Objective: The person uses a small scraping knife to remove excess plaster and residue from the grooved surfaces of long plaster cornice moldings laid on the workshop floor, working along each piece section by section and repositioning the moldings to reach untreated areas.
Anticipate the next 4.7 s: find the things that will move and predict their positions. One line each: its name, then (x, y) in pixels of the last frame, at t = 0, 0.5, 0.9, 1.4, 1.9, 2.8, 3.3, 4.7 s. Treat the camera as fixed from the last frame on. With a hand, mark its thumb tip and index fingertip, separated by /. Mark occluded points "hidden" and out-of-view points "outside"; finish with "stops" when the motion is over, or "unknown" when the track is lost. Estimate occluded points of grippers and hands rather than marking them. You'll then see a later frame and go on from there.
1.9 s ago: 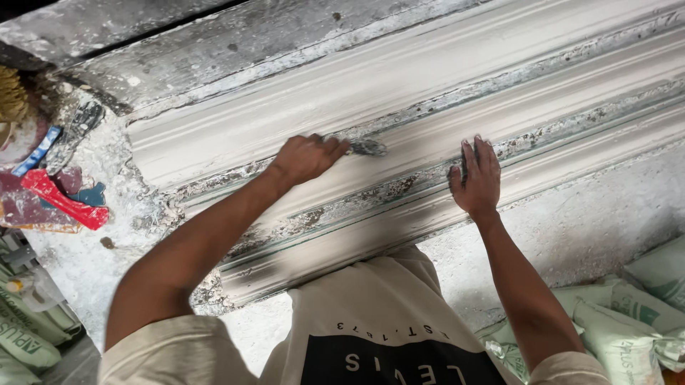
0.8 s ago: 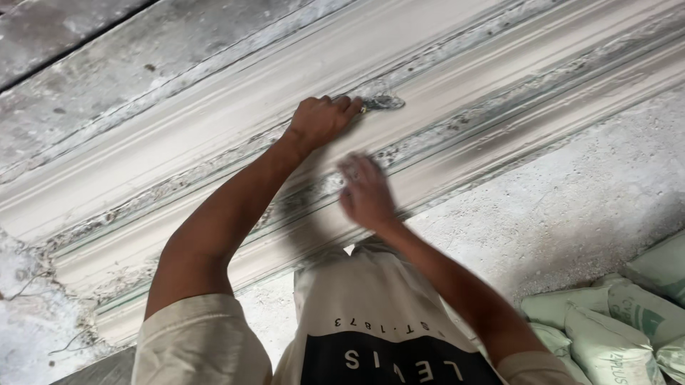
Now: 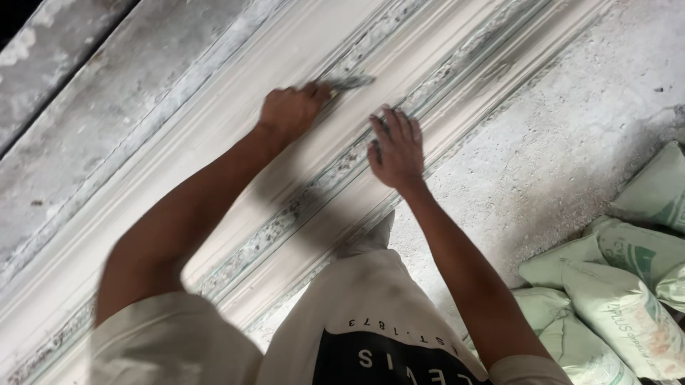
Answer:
small scraping knife: (340, 84) (410, 25) (407, 28) outside outside outside outside outside
left hand: (312, 105)/(325, 87) (381, 47)/(391, 28) (379, 53)/(391, 32) (415, 17)/(424, 0) outside outside outside outside
right hand: (370, 142)/(373, 112) (378, 154)/(373, 124) (532, 48)/(542, 19) outside outside outside outside outside

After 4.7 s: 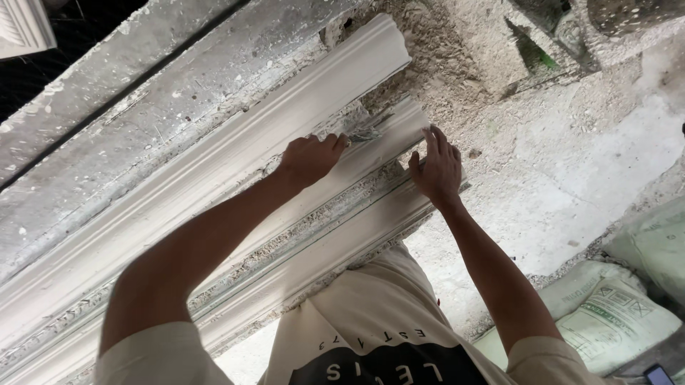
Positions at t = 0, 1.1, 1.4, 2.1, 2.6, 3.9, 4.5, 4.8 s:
small scraping knife: (353, 136) (341, 184) (326, 242) outside outside outside outside outside
left hand: (334, 151)/(346, 133) (339, 199)/(335, 181) (323, 258)/(316, 241) outside outside outside outside outside
right hand: (416, 151)/(427, 126) (418, 148)/(427, 122) (421, 139)/(436, 109) (212, 328)/(194, 327) outside outside outside outside

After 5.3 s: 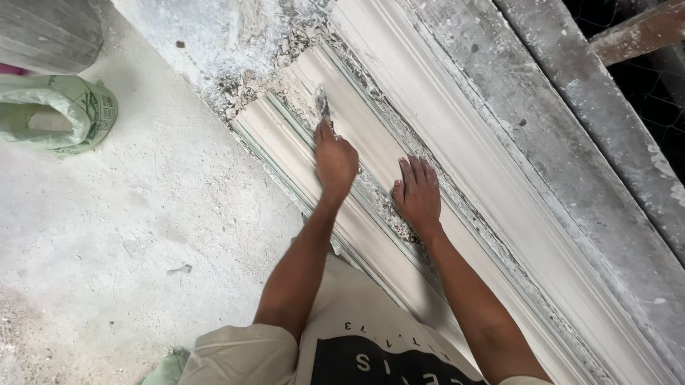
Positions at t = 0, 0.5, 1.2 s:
small scraping knife: (323, 110) (314, 101) (314, 129)
left hand: (334, 132)/(316, 109) (323, 119)/(305, 100) (317, 154)/(308, 138)

